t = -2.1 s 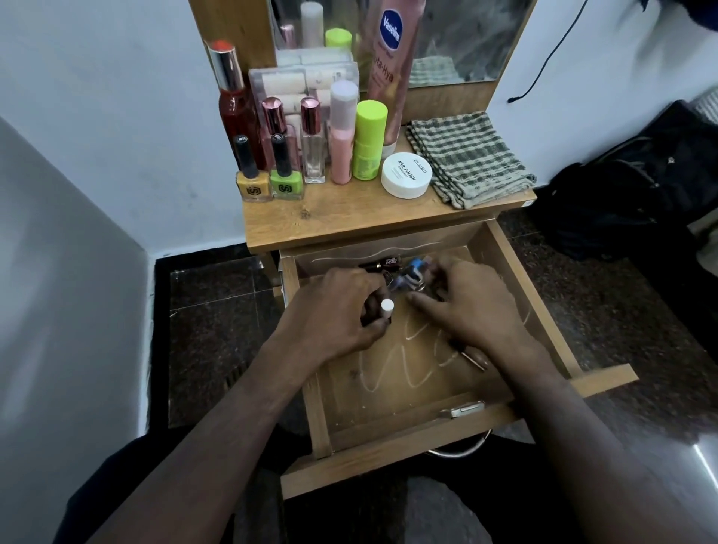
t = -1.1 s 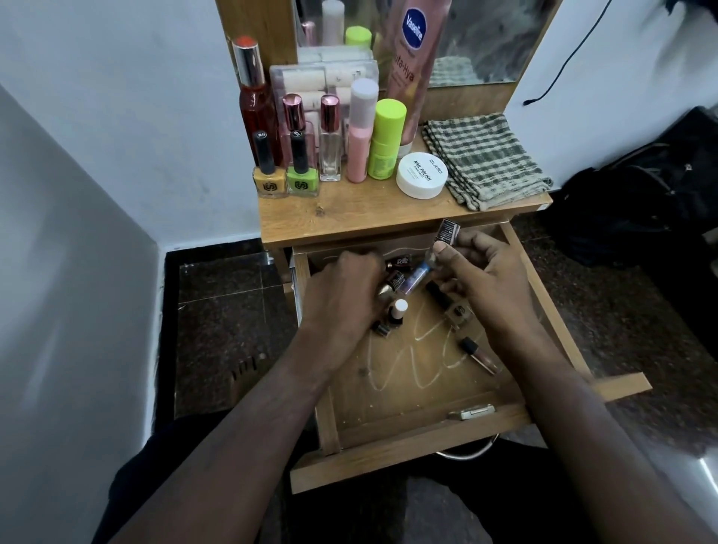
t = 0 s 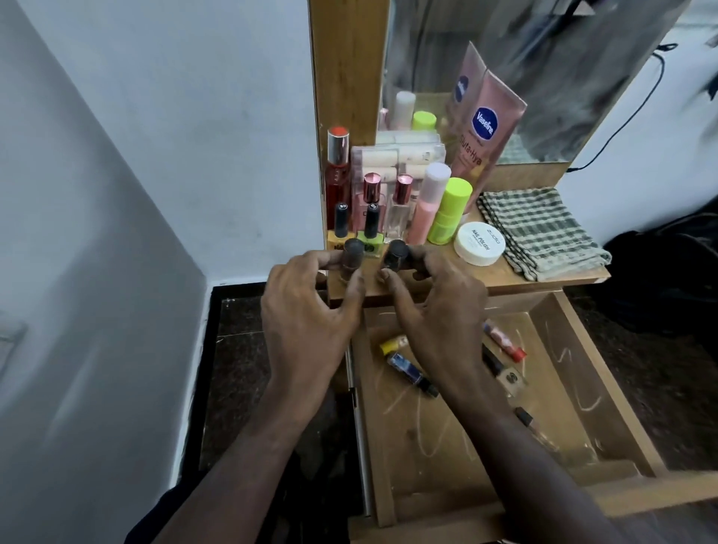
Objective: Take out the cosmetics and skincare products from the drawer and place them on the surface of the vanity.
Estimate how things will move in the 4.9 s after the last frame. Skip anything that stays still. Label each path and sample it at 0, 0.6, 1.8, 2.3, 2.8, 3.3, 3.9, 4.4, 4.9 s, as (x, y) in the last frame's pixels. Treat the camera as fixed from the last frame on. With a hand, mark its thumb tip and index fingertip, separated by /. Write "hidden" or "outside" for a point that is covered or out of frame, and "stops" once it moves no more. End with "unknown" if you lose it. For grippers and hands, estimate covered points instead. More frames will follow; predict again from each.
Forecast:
nail polish with patterned black cap: (394, 259) (360, 254) (363, 240) stops
glitter nail polish with dark cap: (351, 259) (339, 250) (340, 238) stops
dark nail polish with white cap: hidden hidden (444, 317) (352, 264) (341, 264) stops
black nail polish bottle: (452, 329) (452, 329) (452, 329) (438, 330) (424, 308) (362, 264) stops
yellow lip balm tube: (394, 344) (394, 344) (394, 344) (394, 344) (394, 344) (394, 344) (394, 344) (394, 344) (413, 336)
left hand: (360, 269)/(336, 259) (349, 268)/(325, 256) (445, 338)/(432, 309) (357, 284)/(341, 262) (346, 283)/(331, 261) (343, 283)/(323, 249) (389, 329)/(384, 316) (411, 356)/(422, 320) (416, 354)/(410, 339)
right hand: (387, 270)/(403, 248) (373, 276)/(377, 262) (468, 328)/(464, 313) (454, 334)/(451, 321) (426, 310)/(428, 299) (368, 282)/(378, 267) (454, 312)/(456, 310) (508, 336)/(498, 325) (468, 351)/(458, 339)

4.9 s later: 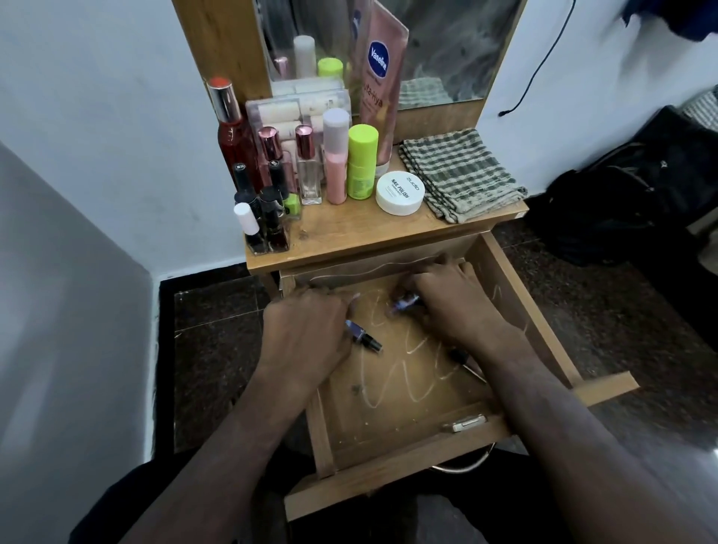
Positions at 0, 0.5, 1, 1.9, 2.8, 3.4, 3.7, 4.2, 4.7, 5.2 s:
blue lip balm tube: (406, 302) (431, 191) (399, 155) (398, 146) stops
red lip balm tube: (430, 291) (430, 291) (430, 291) (426, 279) (416, 160) stops
yellow lip balm tube: (353, 294) (365, 283) (373, 293) (373, 283) (382, 280) (388, 237) (409, 196) (405, 165) stops
left hand: (351, 312)/(345, 299) (357, 293)/(360, 289) (371, 296)/(376, 285) (381, 282)/(372, 256) (389, 279)/(372, 251) (382, 262)/(367, 249) (370, 247)/(357, 236) (359, 256)/(356, 254) (342, 336)/(360, 305) (354, 322)/(353, 318)
right hand: (406, 302)/(396, 292) (432, 192)/(446, 185) (396, 159)/(417, 148) (421, 281)/(447, 287) (413, 179)/(438, 160) (398, 247)/(397, 236) (395, 211)/(404, 206) (395, 181)/(422, 174) (420, 260)/(430, 259) (434, 325)/(437, 306)

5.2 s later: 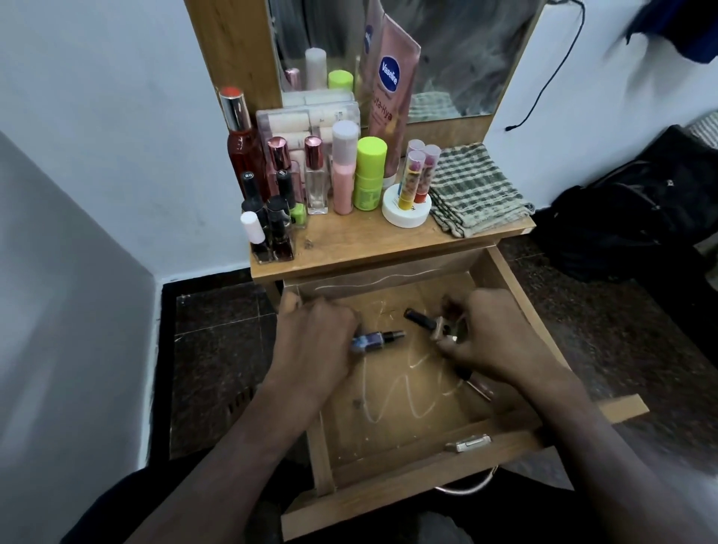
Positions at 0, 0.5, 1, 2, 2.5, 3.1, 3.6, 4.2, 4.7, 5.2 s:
beige nail polish with black cap: (435, 326) (332, 210) (311, 199) (320, 200) stops
blue nail polish bottle: (374, 341) (369, 334) (353, 333) (387, 291) (353, 219) (301, 207) stops
slim pinkish bottle with black cap: (475, 384) (475, 384) (475, 384) (475, 384) hidden hidden (470, 376) (376, 250) (298, 237) (297, 233)
left hand: (355, 333)/(354, 329) (377, 336)/(371, 322) (368, 331)/(353, 337) (382, 312)/(378, 291) (374, 322)/(371, 299) (368, 318)/(365, 306) (371, 319)/(371, 307) (368, 324)/(369, 319) (365, 323)/(357, 319) (364, 326)/(354, 327)
right hand: (436, 339)/(439, 319) (316, 230)/(352, 216) (304, 225)/(334, 202) (402, 294)/(402, 280) (348, 238)/(357, 213) (334, 237)/(347, 228) (460, 390)/(475, 361) (375, 255)/(383, 245) (299, 247)/(315, 225) (294, 254)/(320, 237)

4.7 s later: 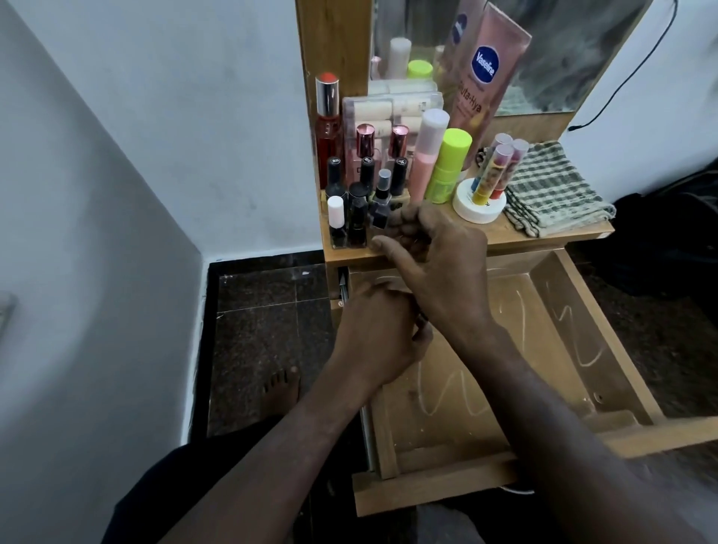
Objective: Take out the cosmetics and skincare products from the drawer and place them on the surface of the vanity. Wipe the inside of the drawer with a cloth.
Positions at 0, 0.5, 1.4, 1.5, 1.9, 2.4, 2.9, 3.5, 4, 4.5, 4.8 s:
green checkered cloth: (555, 188) (555, 188) (540, 196) (547, 198) (555, 217) (499, 327) (479, 340) (515, 315) (473, 337) (505, 315) (436, 341)
left hand: (429, 317)/(420, 313) (427, 320)/(416, 320) (437, 320)/(431, 313) (438, 321)/(431, 315) (445, 320)/(445, 315) (500, 330)/(480, 285) (493, 368)/(470, 315) (534, 354)/(528, 299) (497, 381)/(496, 321) (537, 357)/(527, 301) (460, 385)/(455, 323)
right hand: (378, 236)/(394, 216) (372, 242)/(398, 228) (510, 260)/(545, 179) (504, 264)/(529, 178) (571, 271)/(541, 211) (511, 314)/(485, 308) (593, 315)/(590, 290) (609, 312)/(599, 287) (614, 311)/(599, 289) stops

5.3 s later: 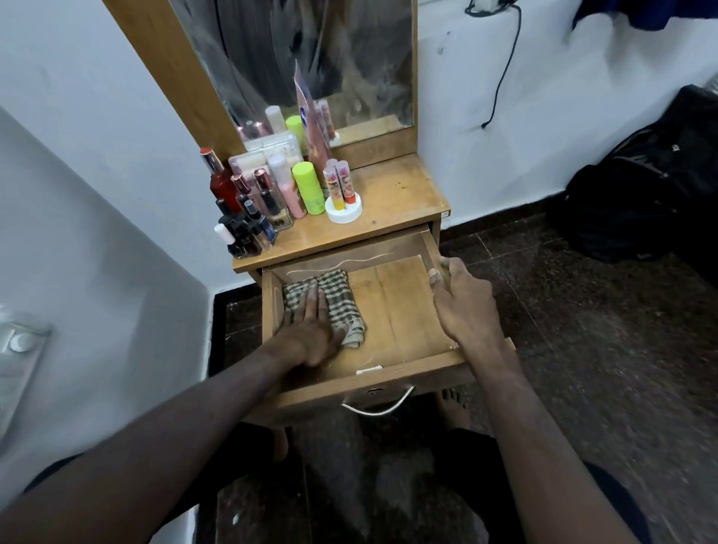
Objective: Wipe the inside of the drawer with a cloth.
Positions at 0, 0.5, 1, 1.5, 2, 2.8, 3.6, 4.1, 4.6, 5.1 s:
green checkered cloth: (325, 306) (406, 290) (423, 324) (395, 332) (340, 348) (387, 293) (324, 354) (379, 340) (431, 328) (358, 280)
left hand: (346, 329)/(322, 291) (432, 308)/(409, 267) (437, 322)/(419, 315) (406, 348)/(385, 334) (350, 359)/(332, 348) (385, 302)/(383, 267) (313, 362)/(317, 330) (370, 354)/(375, 338) (431, 332)/(433, 300) (325, 258)/(367, 266)
right hand: (433, 270)/(438, 261) (445, 256)/(441, 271) (449, 254)/(447, 280) (441, 258)/(440, 269) (440, 262)/(440, 265) (433, 265)/(434, 268) (433, 268)/(433, 269) (435, 265)/(436, 271) (446, 257)/(449, 269) (445, 257)/(445, 273)

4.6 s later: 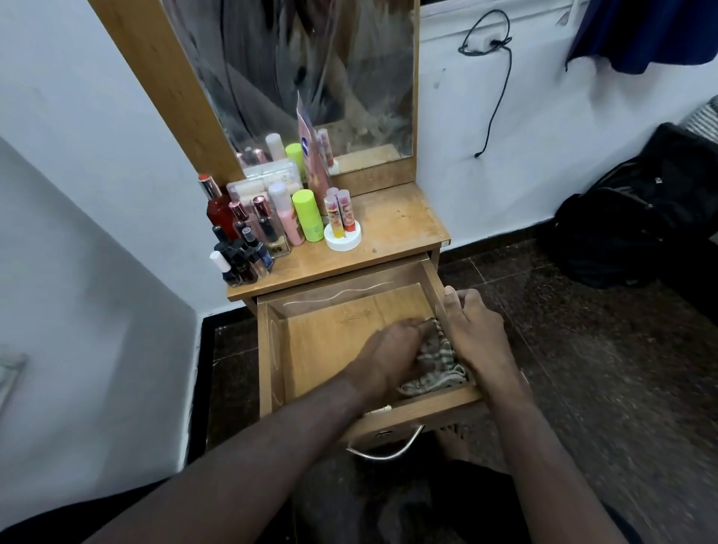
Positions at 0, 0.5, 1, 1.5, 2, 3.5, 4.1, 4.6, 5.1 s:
green checkered cloth: (433, 361) (359, 311) (399, 338) (442, 313) (443, 355) (462, 352) (458, 358) (443, 358) (443, 344)
left hand: (433, 365)/(435, 332) (325, 289)/(367, 297) (413, 299)/(423, 326) (451, 297)/(466, 317) (448, 332)/(444, 362) (478, 363)/(461, 392) (476, 364)/(466, 396) (452, 352)/(455, 380) (451, 327)/(464, 345)
right hand: (449, 289)/(451, 300) (448, 290)/(447, 304) (474, 300)/(465, 316) (483, 309)/(465, 306) (483, 292)/(468, 299) (477, 282)/(463, 307) (476, 282)/(462, 306) (476, 286)/(464, 307) (478, 285)/(469, 305)

